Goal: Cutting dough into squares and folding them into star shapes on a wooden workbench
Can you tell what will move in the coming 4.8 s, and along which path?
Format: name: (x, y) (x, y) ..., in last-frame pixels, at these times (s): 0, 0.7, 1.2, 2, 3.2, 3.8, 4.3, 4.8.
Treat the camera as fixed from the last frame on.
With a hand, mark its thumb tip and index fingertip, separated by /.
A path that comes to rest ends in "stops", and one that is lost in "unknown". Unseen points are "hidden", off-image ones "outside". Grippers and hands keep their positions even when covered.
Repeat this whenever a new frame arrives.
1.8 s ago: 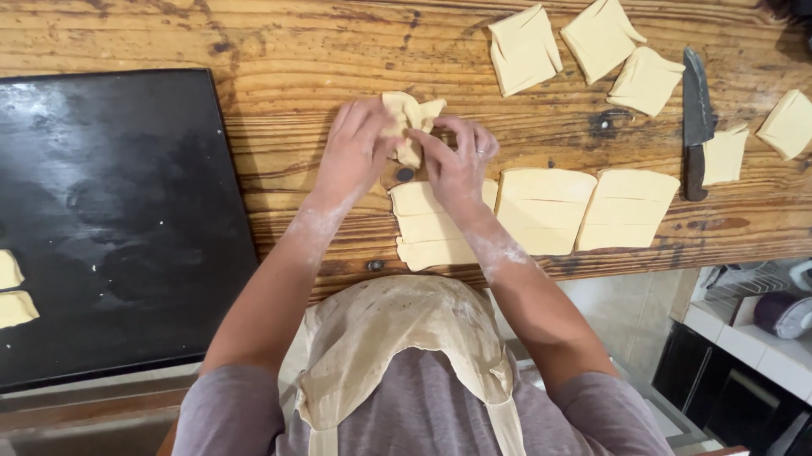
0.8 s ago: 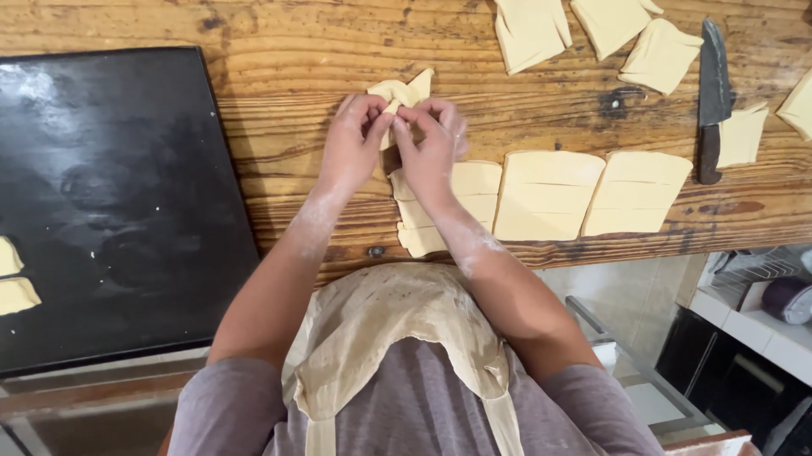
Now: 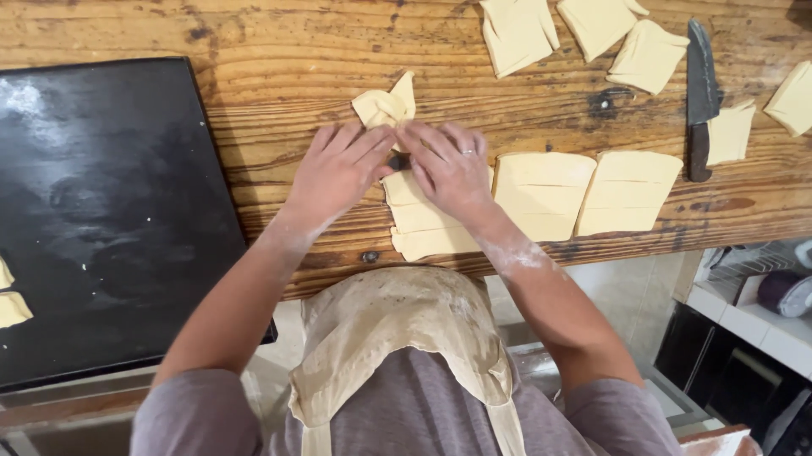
dough square for folding into a star: (387, 111) (387, 112) (385, 109) (391, 105) (340, 47) stops
dough square for folding into a star: (519, 33) (519, 33) (519, 33) (519, 33) (393, 104) (390, 109) (377, 122) (374, 124)
left hand: (390, 167)/(389, 142) (384, 129)/(378, 108) (383, 121)/(378, 91) (399, 165)/(410, 132) (388, 96)/(385, 95) (378, 113)/(367, 112) (360, 143)/(355, 132) (371, 137)/(359, 112)
right hand: (410, 159)/(398, 137) (390, 127)/(396, 93) (391, 113)/(388, 100) (448, 91)/(449, 55) (383, 145)/(395, 61) (394, 141)/(393, 123) (377, 155)/(376, 141) (373, 164)/(371, 147)

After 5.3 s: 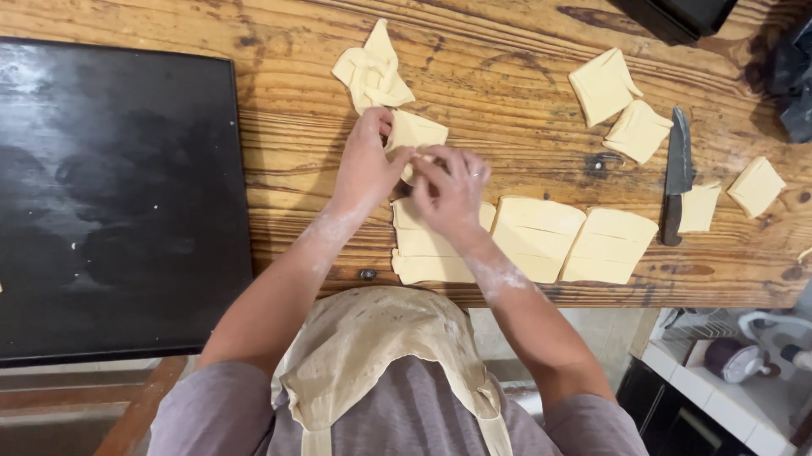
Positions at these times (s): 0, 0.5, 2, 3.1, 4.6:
dough square for folding into a star: (414, 142) (414, 150) (428, 145) (439, 140) (435, 141)
left hand: (411, 154)/(390, 122) (384, 171)/(390, 177) (406, 155)/(412, 148) (429, 151)/(430, 132) (428, 186)/(438, 163)
right hand: (413, 172)/(410, 160) (404, 169)/(407, 157) (444, 148)/(449, 144) (442, 164)/(445, 155) (452, 168)/(453, 133)

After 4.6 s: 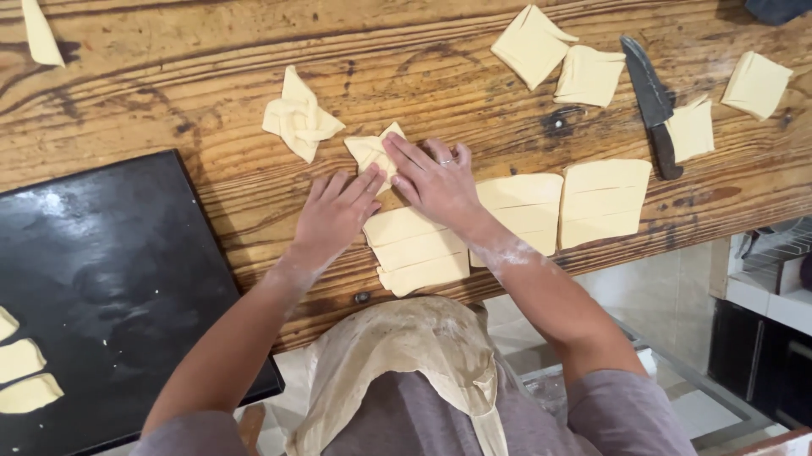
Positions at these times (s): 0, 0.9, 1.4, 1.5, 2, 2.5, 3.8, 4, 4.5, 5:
dough square for folding into a star: (379, 156) (420, 83) stops
dough square for folding into a star: (532, 46) (532, 46) (494, 82) (470, 107) (319, 211) (311, 207) (307, 203) (310, 200) (305, 208) (307, 209)
left hand: (379, 202)/(380, 177) (319, 227)/(324, 213) (323, 233)/(326, 217) (336, 234)/(333, 210) (291, 210)/(295, 207) (279, 233)/(278, 225) (291, 227)/(272, 217) (287, 213)/(263, 202) (284, 239)/(286, 233) (297, 224)/(259, 199)
right hand: (395, 178)/(384, 146) (476, 57)/(492, 29) (498, 86)/(526, 55) (466, 125)/(482, 90) (317, 272)/(299, 205) (308, 235)/(304, 227) (312, 217)/(303, 224) (309, 243)/(299, 227) (301, 235)/(297, 225) (312, 244)/(302, 225)

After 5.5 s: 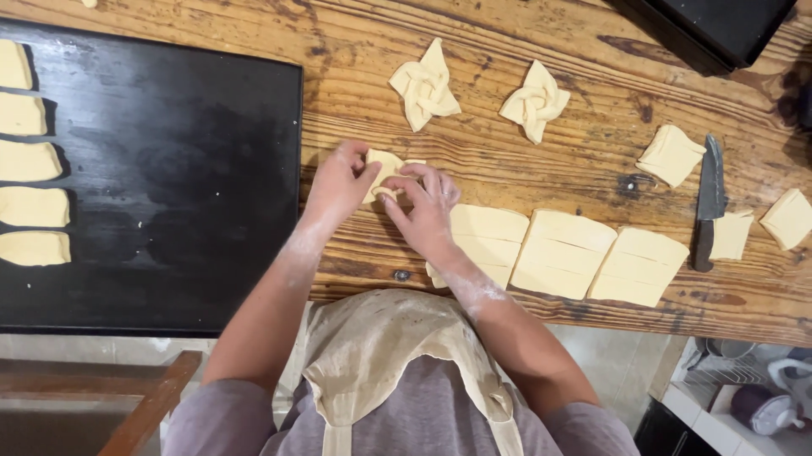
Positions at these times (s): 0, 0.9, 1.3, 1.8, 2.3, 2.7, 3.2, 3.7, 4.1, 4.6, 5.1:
left hand: (381, 166)/(370, 153) (362, 207)/(370, 197) (390, 191)/(375, 147) (380, 191)/(374, 173) (386, 174)/(377, 170) (385, 176)/(384, 167) (384, 176)/(384, 170) (388, 174)/(387, 167) (382, 176)/(372, 170) (384, 216)/(394, 192) (374, 193)/(386, 169)
right hand: (382, 198)/(386, 187) (377, 202)/(381, 193) (389, 214)/(390, 193) (392, 200)/(396, 188) (392, 188)/(401, 183) (391, 185)/(396, 181) (391, 182)/(398, 181) (391, 180)/(391, 175) (407, 201)/(396, 183) (406, 189)/(397, 163) (410, 194)/(396, 167)

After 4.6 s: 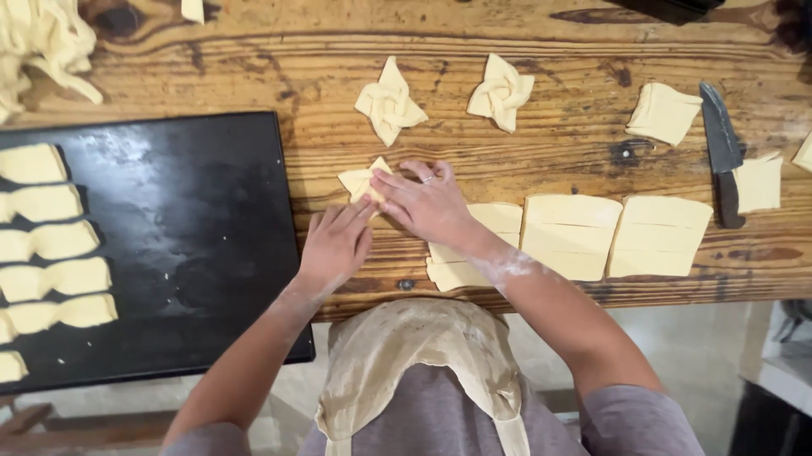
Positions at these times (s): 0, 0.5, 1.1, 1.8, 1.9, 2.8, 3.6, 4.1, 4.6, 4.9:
dough square for folding into a star: (368, 185) (363, 194) (349, 202) (558, 104) stops
dough square for folding into a star: (664, 114) (664, 114) (664, 114) (664, 114) (664, 114) (452, 203) (368, 202) (360, 223) stops
left hand: (368, 231)/(373, 207) (355, 211)/(362, 187) (352, 212)/(353, 188) (398, 278)/(394, 262) (409, 288)/(405, 272) (441, 226)/(437, 210) (348, 210)/(345, 211) (334, 246)/(326, 242) (330, 254)/(335, 250) (346, 239)/(329, 230)
right hand: (382, 201)/(370, 179) (388, 206)/(370, 183) (368, 207)/(374, 182) (667, 131)/(699, 120) (668, 141)/(709, 136) (462, 218)/(450, 184) (364, 250)/(363, 238) (348, 257)/(352, 245) (349, 252)/(352, 246) (361, 258)/(352, 254)

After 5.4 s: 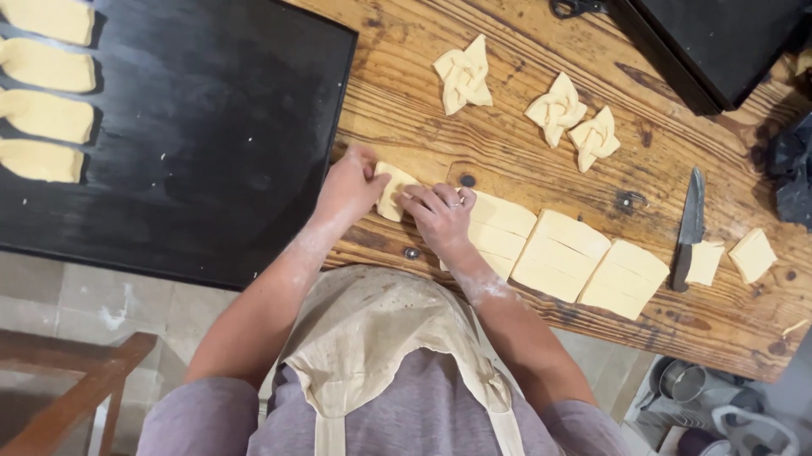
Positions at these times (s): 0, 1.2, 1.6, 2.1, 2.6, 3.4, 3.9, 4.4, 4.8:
dough square for folding into a star: (395, 190) (392, 188) (401, 181) (406, 193) (408, 191) (414, 185) stops
left hand: (393, 180)/(376, 159) (374, 206)/(377, 202) (390, 180)/(387, 165) (394, 185)/(397, 182) (383, 201)/(397, 198) (399, 195)/(401, 181) (409, 183)/(407, 178) (407, 184)/(405, 178) (413, 215)/(416, 188)
right hand: (411, 193)/(400, 201) (383, 212)/(389, 204) (420, 192)/(410, 189) (413, 179)/(421, 174) (405, 209)/(408, 198) (415, 206)/(416, 197) (413, 194)/(421, 197) (412, 202)/(411, 186) (432, 208)/(423, 189)

